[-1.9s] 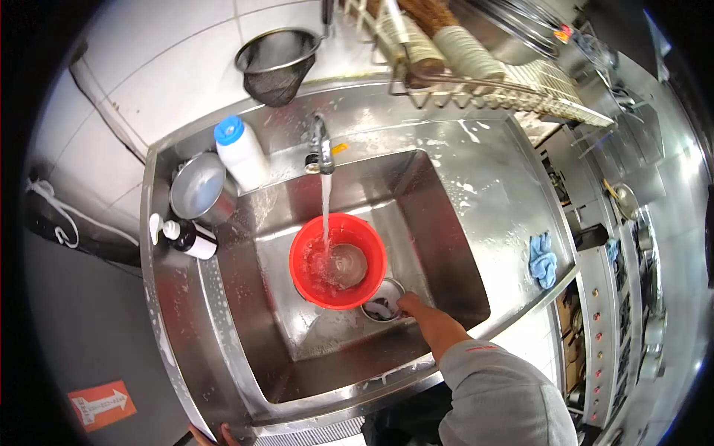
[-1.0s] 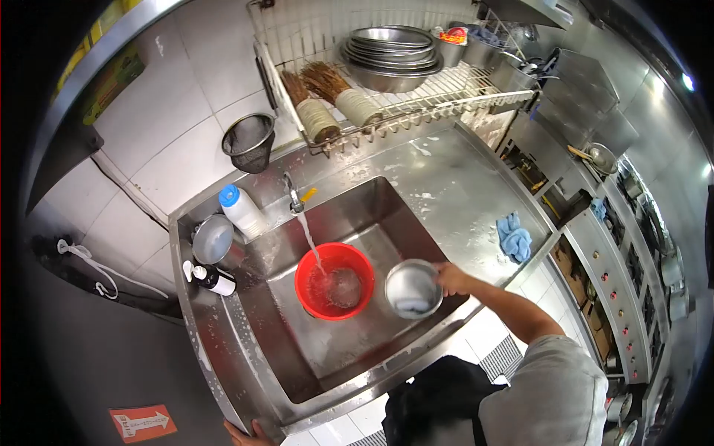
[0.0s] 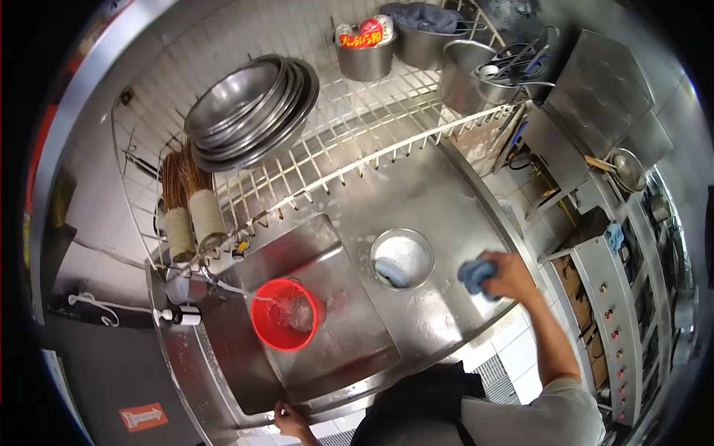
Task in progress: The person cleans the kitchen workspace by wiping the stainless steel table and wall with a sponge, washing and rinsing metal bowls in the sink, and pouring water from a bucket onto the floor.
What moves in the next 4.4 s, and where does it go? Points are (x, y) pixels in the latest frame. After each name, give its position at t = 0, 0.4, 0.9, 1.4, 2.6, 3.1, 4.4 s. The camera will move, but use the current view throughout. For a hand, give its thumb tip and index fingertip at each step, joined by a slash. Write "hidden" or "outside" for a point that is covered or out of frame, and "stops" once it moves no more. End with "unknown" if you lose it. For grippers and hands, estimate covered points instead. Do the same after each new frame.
blue cloth: (479, 277) (433, 95) (395, 121) stops
light blue sponge: (390, 271) (390, 271) (392, 265) (370, 208) hidden hidden hidden
right hand: (488, 285)/(481, 266) (447, 100)/(430, 69) (388, 274)/(380, 253) (365, 208)/(351, 197) (325, 209)/(322, 199) (383, 183)/(387, 173) (381, 202)/(368, 194)

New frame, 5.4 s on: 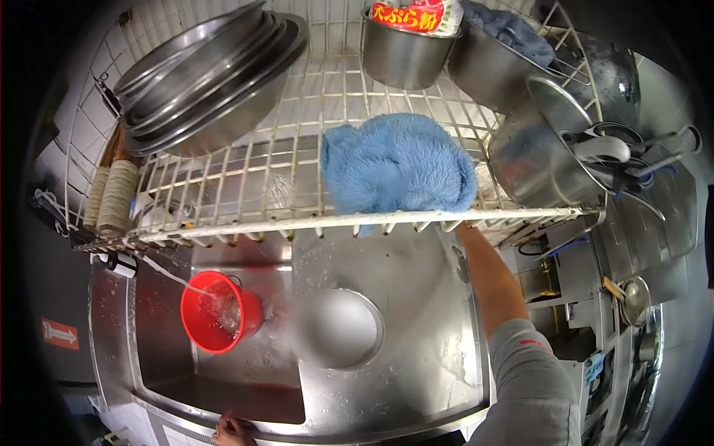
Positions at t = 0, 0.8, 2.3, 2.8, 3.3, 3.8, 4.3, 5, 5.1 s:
small round steel pot: (344, 329) (342, 329) (275, 431) outside outside outside (258, 429) (352, 319) (354, 304)
light blue sponge: hidden hidden hidden (464, 376) (360, 406) (354, 356) (312, 377) (373, 298) (416, 255)
left hand: (230, 419)/(229, 415) (307, 358)/(297, 355) outside outside outside outside outside (333, 338)/(326, 337) (333, 326)/(325, 326)
right hand: (455, 215)/(453, 205) (425, 221)/(429, 206) (413, 224)/(409, 218) (458, 393)/(462, 378) (370, 412)/(370, 404) (360, 359)/(365, 350) (328, 384)/(314, 377) (379, 316)/(370, 297) (420, 263)/(421, 243)

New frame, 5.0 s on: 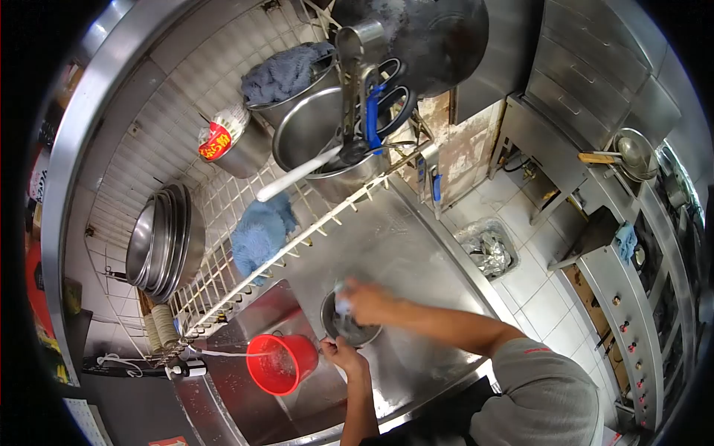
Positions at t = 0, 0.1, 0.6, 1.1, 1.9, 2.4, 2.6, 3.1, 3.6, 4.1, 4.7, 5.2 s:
small round steel pot: (350, 319) (346, 307) (345, 297) stops
light blue sponge: (344, 299) (354, 254) (464, 257) (457, 382) (448, 329) (328, 361) (335, 293) (376, 335) (310, 419) outside (323, 443) (333, 313)
left hand: (342, 339)/(335, 340) (336, 330)/(330, 333) (309, 405)/(299, 401) outside outside outside outside outside outside outside outside outside
right hand: (355, 309)/(342, 299) (361, 257)/(352, 243) (459, 268)/(472, 253) (458, 390)/(456, 383) (433, 347)/(437, 331) (337, 363)/(323, 360) (338, 295)/(328, 286) (366, 340)/(370, 322) outside outside (325, 442)/(323, 438) (330, 315)/(339, 302)

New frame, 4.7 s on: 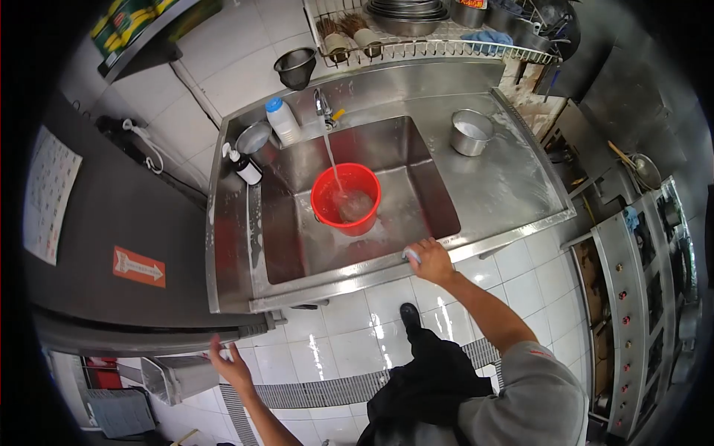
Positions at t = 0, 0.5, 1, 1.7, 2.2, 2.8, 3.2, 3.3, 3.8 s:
light blue sponge: (413, 255) (469, 129) (491, 158) (539, 267) (420, 278) hidden hidden hidden (358, 281)
left hand: (232, 347)/(216, 338) (230, 276)/(210, 284) (226, 272)/(211, 286) (225, 280)/(213, 280) (221, 275)/(208, 272) (228, 275)/(215, 271) (226, 276)/(214, 271) (227, 277)/(216, 273) (226, 281)/(220, 277)
right hand: (418, 251)/(417, 246) (470, 126)/(475, 124) (489, 160)/(488, 161) (550, 270)/(547, 255) (424, 279)/(429, 276) (427, 255)/(440, 254) (361, 286)/(366, 274) (372, 270)/(390, 270) (350, 278)/(360, 276)

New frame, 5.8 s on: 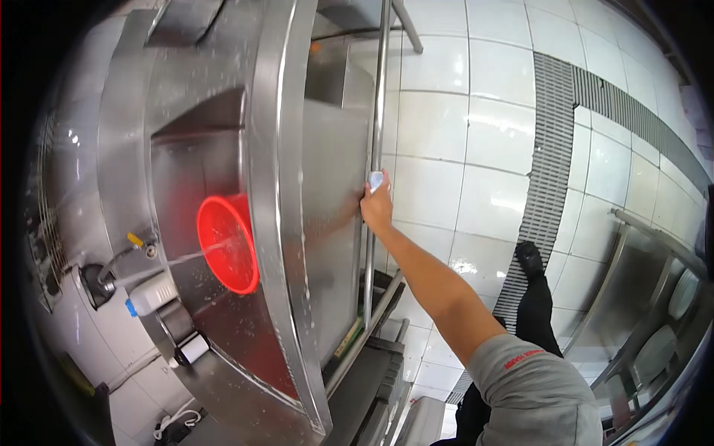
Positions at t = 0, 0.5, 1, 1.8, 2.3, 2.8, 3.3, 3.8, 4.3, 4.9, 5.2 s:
light blue sponge: (376, 181) (382, 102) (387, 28) (387, 37) (387, 43) outside outside stops
gray lined trash bin: hidden outside outside outside outside outside outside outside outside (482, 6) (526, 62)

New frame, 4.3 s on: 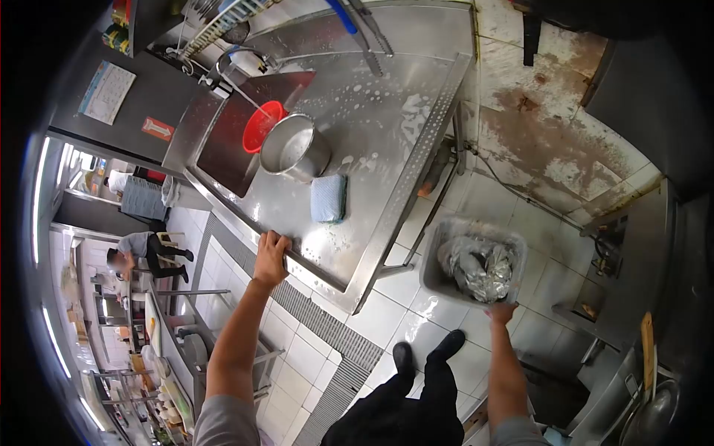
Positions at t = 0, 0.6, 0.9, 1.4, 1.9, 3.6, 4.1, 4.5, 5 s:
light blue sponge: (328, 198) (328, 198) (328, 198) (323, 190) (282, 155) hidden hidden hidden (447, 104)
gray lined trash bin: (474, 263) (386, 329) (334, 326) stops
right hand: (497, 300)/(509, 299) (424, 337)/(433, 324) (402, 339)/(413, 327) (313, 207)/(313, 184) (276, 169)/(272, 156) unknown

